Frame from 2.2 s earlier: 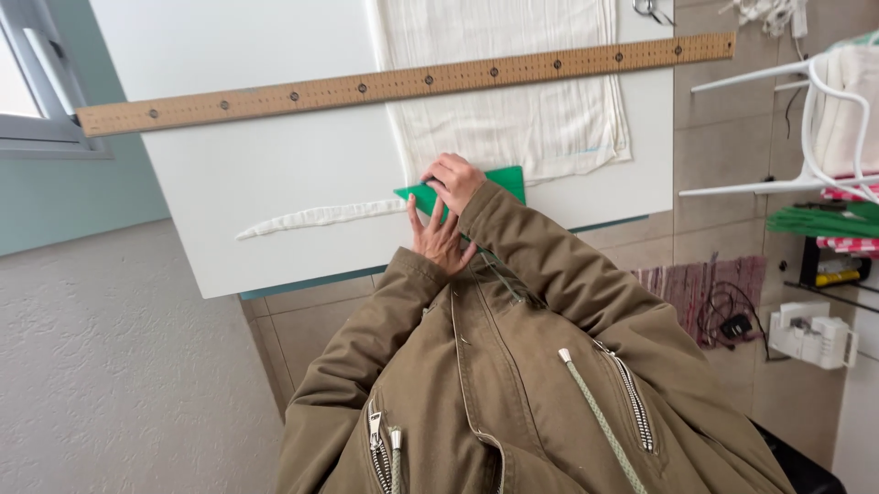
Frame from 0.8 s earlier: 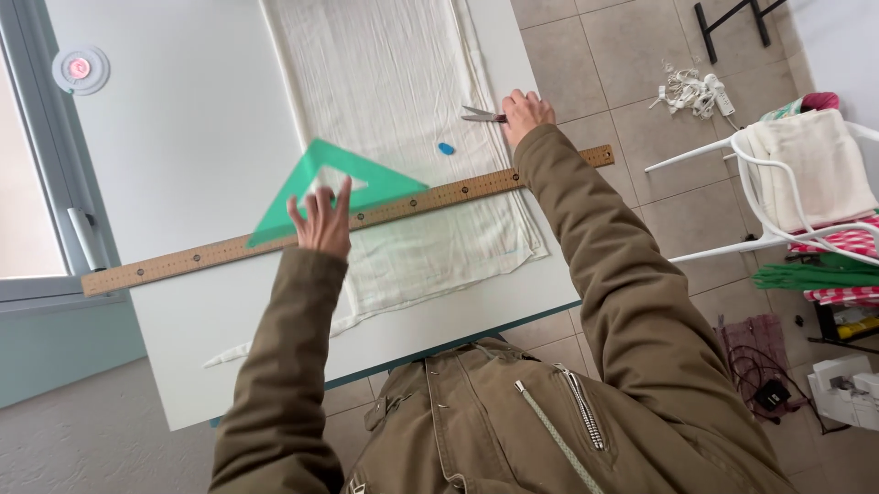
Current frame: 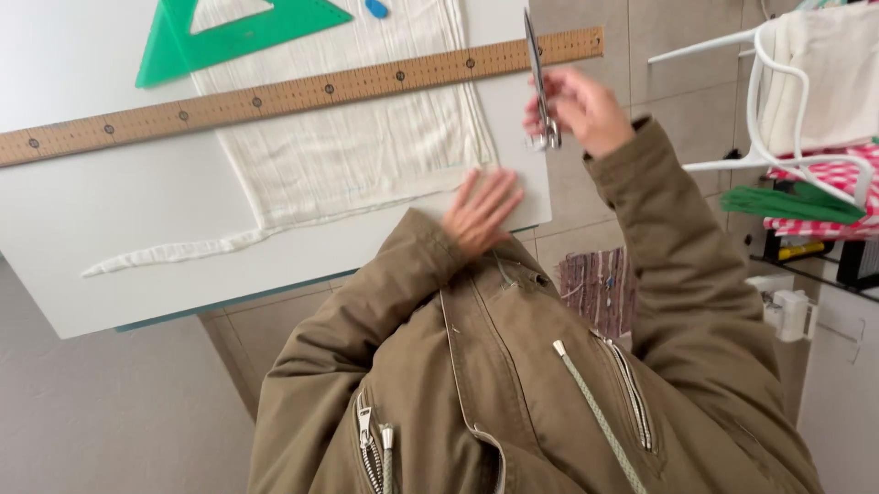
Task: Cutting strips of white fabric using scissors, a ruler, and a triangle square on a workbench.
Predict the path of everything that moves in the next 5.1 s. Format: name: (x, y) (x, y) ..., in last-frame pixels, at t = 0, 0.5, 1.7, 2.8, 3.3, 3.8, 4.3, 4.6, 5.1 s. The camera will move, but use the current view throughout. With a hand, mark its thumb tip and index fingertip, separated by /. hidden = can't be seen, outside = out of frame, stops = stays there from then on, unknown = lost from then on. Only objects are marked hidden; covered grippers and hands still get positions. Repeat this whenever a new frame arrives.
metal scissors: (540, 93) (594, 156) (549, 152) (534, 158) (529, 158) (528, 161) (516, 161) (518, 161) (530, 147)
folded white fabric: (350, 117) (350, 117) (444, 90) (427, 96) (424, 96) (423, 106) (413, 99) (408, 104) (406, 121)
left hand: (515, 244)/(520, 187) (506, 218)/(505, 199) (500, 152)/(513, 153) (502, 152)/(510, 148) (502, 151)/(509, 147) (484, 155)/(495, 157) (489, 155)/(496, 156) (489, 156)/(497, 157) (495, 163)/(481, 165)
right hand: (554, 100)/(535, 81) (582, 183)/(578, 173) (564, 154)/(571, 139) (557, 158)/(568, 139) (554, 159)/(566, 139) (552, 164)/(564, 143) (537, 161)/(552, 147) (544, 161)/(558, 144) (568, 144)/(585, 132)

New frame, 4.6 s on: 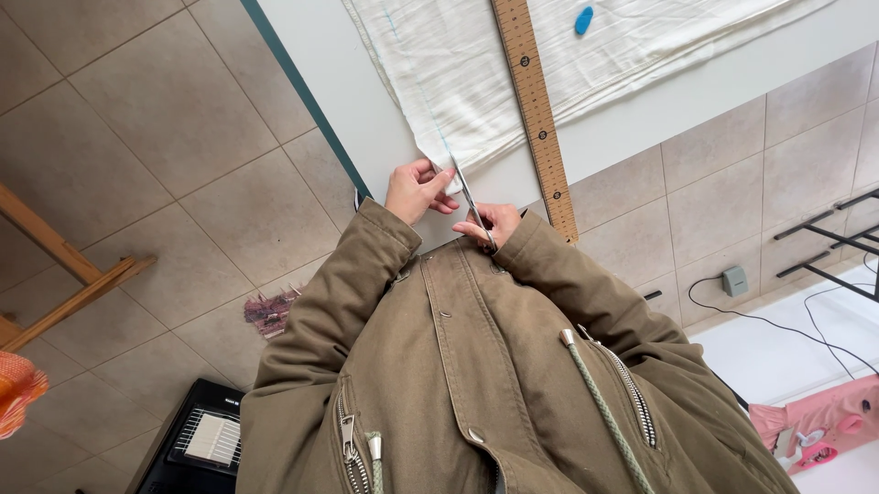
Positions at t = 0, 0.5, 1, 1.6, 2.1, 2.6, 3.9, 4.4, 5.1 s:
metal scissors: (471, 204) (488, 214) (483, 214) (481, 215) (475, 210) (471, 207) (459, 183) (455, 175) (450, 149)
left hand: (449, 171)/(449, 179) (449, 179)/(444, 166) (445, 173)/(444, 163) (444, 169)/(442, 163) (441, 179)/(447, 166) (442, 180)/(449, 167) (432, 192)/(439, 180) (428, 193)/(434, 183) (423, 194)/(429, 186)
right hand: (456, 226)/(473, 234) (480, 244)/(491, 254) (475, 240)/(481, 251) (470, 238)/(478, 249) (460, 232)/(473, 243) (456, 234)/(469, 239) (444, 209)/(464, 220) (440, 198)/(457, 211) (435, 174)/(449, 188)

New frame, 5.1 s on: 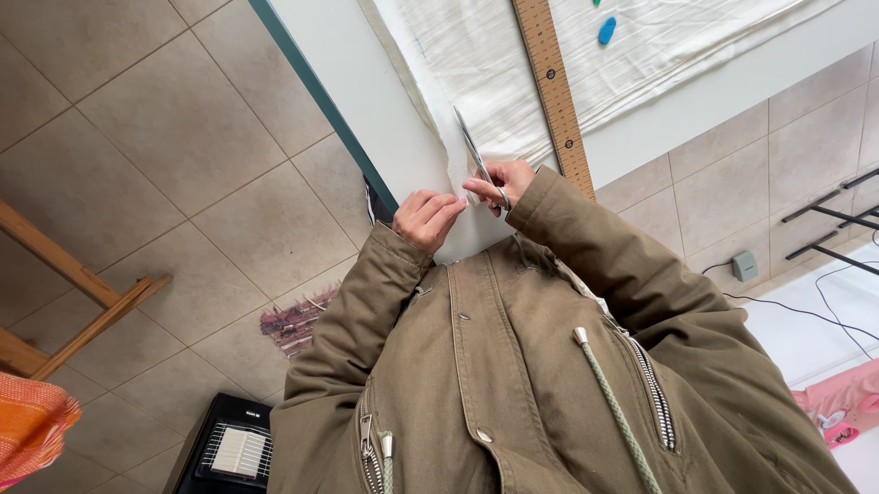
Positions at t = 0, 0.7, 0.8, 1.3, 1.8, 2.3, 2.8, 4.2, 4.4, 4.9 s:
metal scissors: (478, 161) (473, 150) (472, 145) (468, 128) (462, 113) (454, 100) (450, 86) (430, 47) (423, 31) (417, 18)
folded white fabric: (577, 63) (577, 61) (577, 60) (578, 57) (577, 55) (576, 53) (576, 47) (573, 36) stops
left hand: (456, 207)/(463, 200) (451, 209)/(456, 202) (450, 209)/(456, 204) (448, 211)/(454, 203) (445, 211)/(451, 204) (443, 215)/(449, 207) stops
right hand: (465, 186)/(478, 198) (457, 177)/(475, 188) (458, 173)/(473, 184) (455, 159)/(471, 168) (449, 144)/(462, 153) (442, 133)/(459, 144) (435, 116)/(452, 128) (413, 75)/(435, 91) (406, 60)/(426, 77) (395, 44)/(422, 65)

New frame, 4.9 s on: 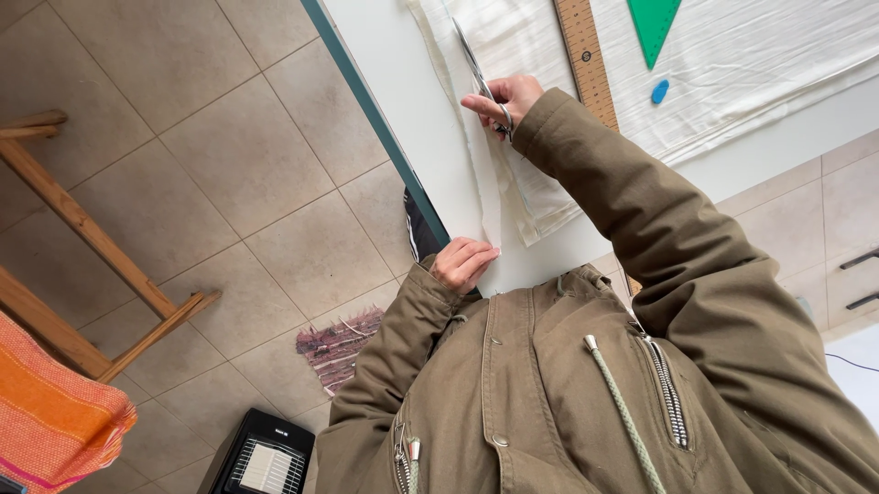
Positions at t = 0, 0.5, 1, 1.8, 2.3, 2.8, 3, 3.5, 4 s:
metal scissors: (482, 82) (477, 75) (471, 64) (459, 41) (474, 55) (565, 202) (555, 212) (559, 221) (572, 277)
folded white fabric: (624, 91) (622, 90) (621, 87) (621, 72) (633, 85) stops
left hand: (490, 255)/(495, 249) (488, 256)/(494, 248) (488, 257)/(493, 250) (487, 258)/(493, 251) (449, 203)/(450, 199) outside outside (464, 84)/(471, 28) (522, 270)/(529, 239)
right hand: (462, 104)/(482, 121) (455, 96)/(474, 110) (449, 86)/(470, 101) (438, 60)/(463, 82) (460, 81)/(484, 103) (543, 214)/(550, 202) (535, 225)/(545, 209) (543, 236)/(541, 220) (560, 299)/(564, 301)

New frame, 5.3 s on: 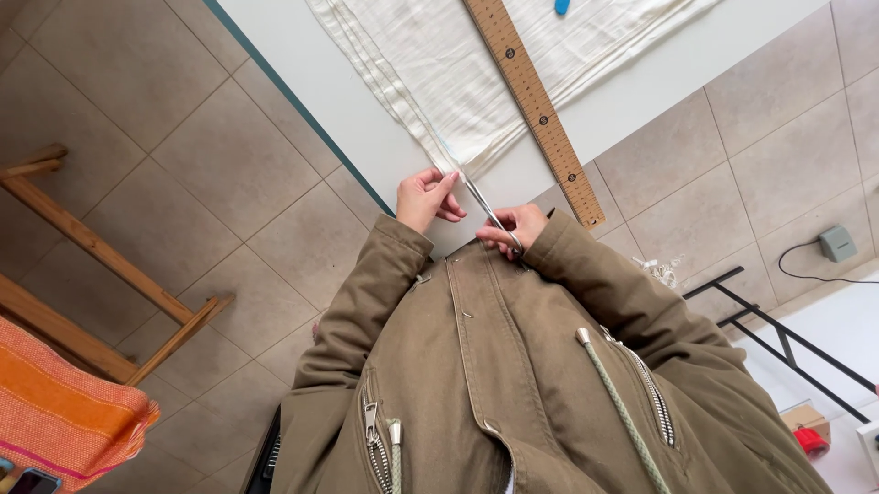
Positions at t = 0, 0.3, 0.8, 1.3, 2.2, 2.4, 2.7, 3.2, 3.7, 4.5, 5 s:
metal scissors: (489, 211) (478, 198) (474, 194) (470, 193) (464, 180) (464, 181) (463, 176) (457, 170) (449, 162) (439, 146) (437, 133)
folded white fabric: (481, 62) (480, 60) (528, 46) (533, 49) (531, 46) (530, 47) (531, 45) (529, 43) (528, 43) (528, 38) (529, 35)
left hand: (453, 175)/(456, 185) (450, 175)/(455, 186) (453, 177)/(456, 189) (452, 181)/(456, 192) (445, 161)/(446, 178) (445, 158)/(445, 179) (446, 160)/(443, 181) (445, 162)/(444, 180) (445, 164)/(444, 182) stops
right hand: (479, 233)/(484, 240) (464, 218)/(475, 225) (465, 222)/(483, 228) (460, 218)/(483, 230) (451, 207)/(476, 219) (448, 209)/(476, 220) (448, 202)/(473, 216) (443, 195)/(469, 211) (436, 186)/(460, 204) (423, 168)/(454, 187) (422, 156)/(447, 174)

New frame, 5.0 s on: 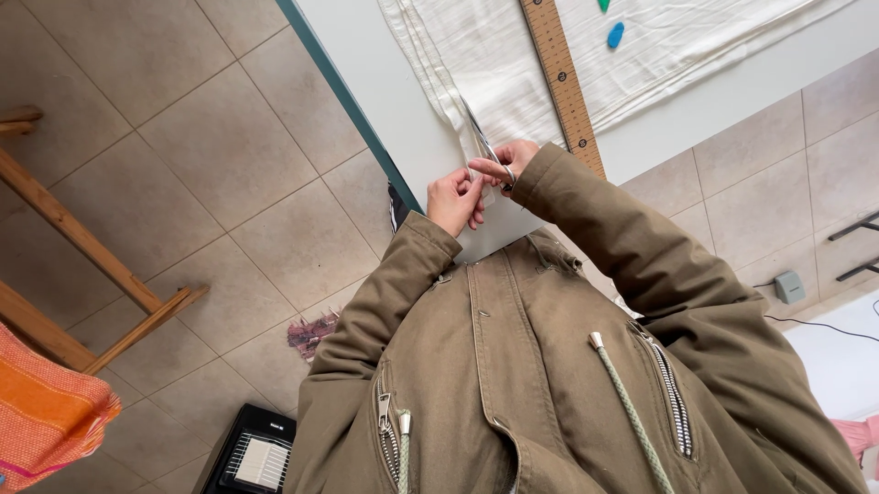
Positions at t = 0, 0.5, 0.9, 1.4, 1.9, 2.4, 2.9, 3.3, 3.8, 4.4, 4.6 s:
metal scissors: (486, 145) (482, 136) (478, 128) (471, 114) (468, 107) (464, 100) (460, 90) (456, 79) (449, 65) (441, 51) (437, 45)
folded white fabric: (586, 66) (584, 64) (584, 64) (583, 58) (582, 57) (581, 57) (581, 56) (580, 54) (579, 44) (579, 38) (580, 35)
left hand: (482, 180)/(487, 187) (485, 180)/(482, 195) (485, 181)/(480, 197) (484, 182)/(478, 198) (486, 185)/(480, 202) stops
right hand: (470, 165)/(488, 185) (465, 157)/(488, 173) (461, 148)/(482, 163) (458, 142)/(478, 158) (453, 131)/(475, 148) (446, 121)/(471, 138) (440, 110)/(468, 129) (435, 101)/(466, 118) (429, 91)/(458, 107) (417, 76)/(452, 93) (414, 68)/(448, 86)

